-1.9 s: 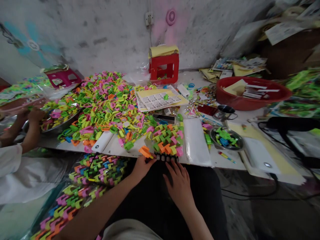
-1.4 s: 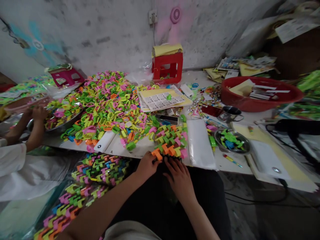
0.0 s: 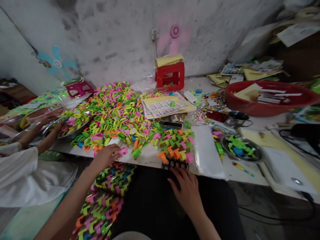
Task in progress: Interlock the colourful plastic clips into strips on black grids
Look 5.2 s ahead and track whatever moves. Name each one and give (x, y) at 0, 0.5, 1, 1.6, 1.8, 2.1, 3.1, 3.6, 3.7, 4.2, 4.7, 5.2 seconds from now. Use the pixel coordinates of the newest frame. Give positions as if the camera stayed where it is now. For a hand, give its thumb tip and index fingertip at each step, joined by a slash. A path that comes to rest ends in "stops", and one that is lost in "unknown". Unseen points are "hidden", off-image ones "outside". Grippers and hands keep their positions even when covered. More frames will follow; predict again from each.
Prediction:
pink plastic clip: (122, 152) (184, 177) (178, 167) (163, 158) (162, 158) (162, 161) (174, 161) (174, 161) (174, 161) (174, 161) hidden hidden
green plastic clip: (137, 153) (137, 153) (137, 153) (137, 153) (137, 153) (137, 153) (136, 162) (188, 181) (193, 175) (185, 169) (177, 162) hidden
left hand: (122, 154)/(122, 154) (162, 174)/(160, 168) (164, 160)/(165, 154) (169, 162)/(165, 157) (172, 161)/(168, 156) (174, 162)/(169, 152) (137, 165)/(133, 163) (166, 178)/(169, 167) (172, 167)/(175, 159) (184, 177)/(179, 161) (178, 164)/(179, 156) (182, 161)/(181, 147)
right hand: (169, 178)/(169, 167) (170, 177)/(170, 180) (170, 165)/(170, 165) (169, 165)/(164, 166) (170, 164)/(165, 164) (171, 165)/(166, 161) (157, 184)/(152, 169) (175, 180)/(174, 177) (179, 171)/(178, 168) (180, 169)/(177, 167) (178, 169)/(174, 169) (177, 166)/(173, 154)

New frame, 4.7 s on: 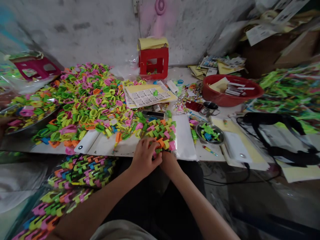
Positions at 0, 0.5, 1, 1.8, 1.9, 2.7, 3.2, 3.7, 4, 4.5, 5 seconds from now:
orange plastic clip: hidden hidden hidden hidden hidden (147, 152) (145, 149) (144, 148) stops
left hand: (158, 153)/(159, 145) (162, 149)/(162, 136) (162, 154)/(165, 138) (154, 153)/(152, 149) (154, 152)/(152, 149) (152, 155)/(148, 149) (154, 157)/(154, 155) (150, 155)/(151, 155) (150, 154)/(151, 154) (151, 156)/(152, 153) (121, 138)/(112, 129)
right hand: (159, 156)/(155, 157) (158, 154)/(154, 143) (161, 160)/(159, 159) (161, 159)/(161, 154) (160, 159)/(161, 154) (163, 158)/(154, 149) (163, 158)/(154, 150) (160, 159)/(152, 149) (159, 158)/(151, 146) (171, 146)/(169, 138) (176, 160)/(177, 151)

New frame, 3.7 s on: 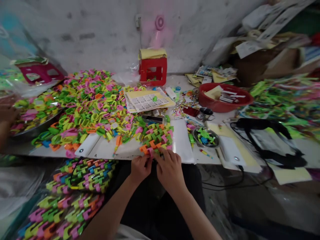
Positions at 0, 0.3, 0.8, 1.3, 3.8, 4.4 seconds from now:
orange plastic clip: (118, 141) (118, 141) (118, 141) (118, 139) (124, 144) (119, 146)
left hand: (151, 157)/(151, 158) (150, 156)/(151, 157) (151, 159)/(152, 156) (122, 141)/(114, 132) (128, 151)/(125, 153) (126, 158)/(126, 161)
right hand: (160, 161)/(152, 151) (159, 160)/(151, 149) (171, 149)/(168, 141) (175, 163)/(176, 153) unknown

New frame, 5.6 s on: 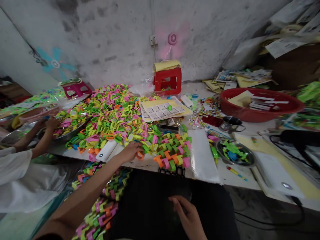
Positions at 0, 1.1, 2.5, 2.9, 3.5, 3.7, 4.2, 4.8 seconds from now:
orange plastic clip: (140, 155) (134, 159) stops
blue plastic clip: hidden hidden (184, 178) (179, 170) (178, 169) (180, 169) (181, 168) (178, 171)
left hand: (136, 153)/(143, 152) (134, 150)/(141, 143) (180, 185)/(179, 167) (180, 173)/(181, 164) (181, 171)/(180, 162) (183, 172)/(179, 165) (186, 172)/(179, 159) (137, 163)/(136, 156)
right hand: (173, 199)/(169, 200) (167, 204)/(164, 207) (177, 175)/(175, 175) (176, 175)/(172, 170) (178, 175)/(174, 169) (178, 177)/(176, 170) (177, 176)/(175, 166) (173, 180)/(179, 172)

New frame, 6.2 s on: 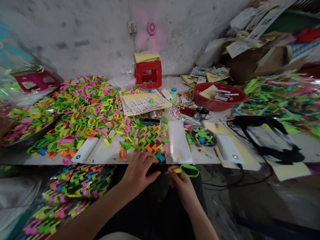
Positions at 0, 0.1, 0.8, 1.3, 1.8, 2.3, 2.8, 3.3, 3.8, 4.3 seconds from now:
green plastic clip: (189, 171) (187, 165) (165, 161) (160, 161) (162, 158) (163, 160) (164, 157) stops
left hand: (158, 170)/(157, 163) (162, 164)/(159, 153) (166, 165)/(164, 153) (161, 159)/(166, 150) (168, 163)/(168, 149) (155, 153)/(153, 139) (145, 137)/(144, 130) (151, 154)/(151, 140) (161, 140)/(159, 138) (142, 138)/(143, 134)
right hand: (169, 168)/(169, 168) (169, 162)/(169, 162) (162, 163)/(156, 162) unknown

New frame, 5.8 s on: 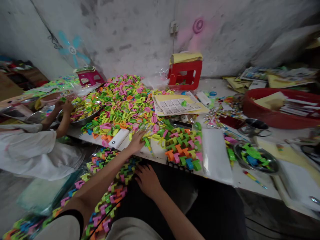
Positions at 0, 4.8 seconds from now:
right hand: (136, 177)/(134, 170) (148, 170)/(147, 164)

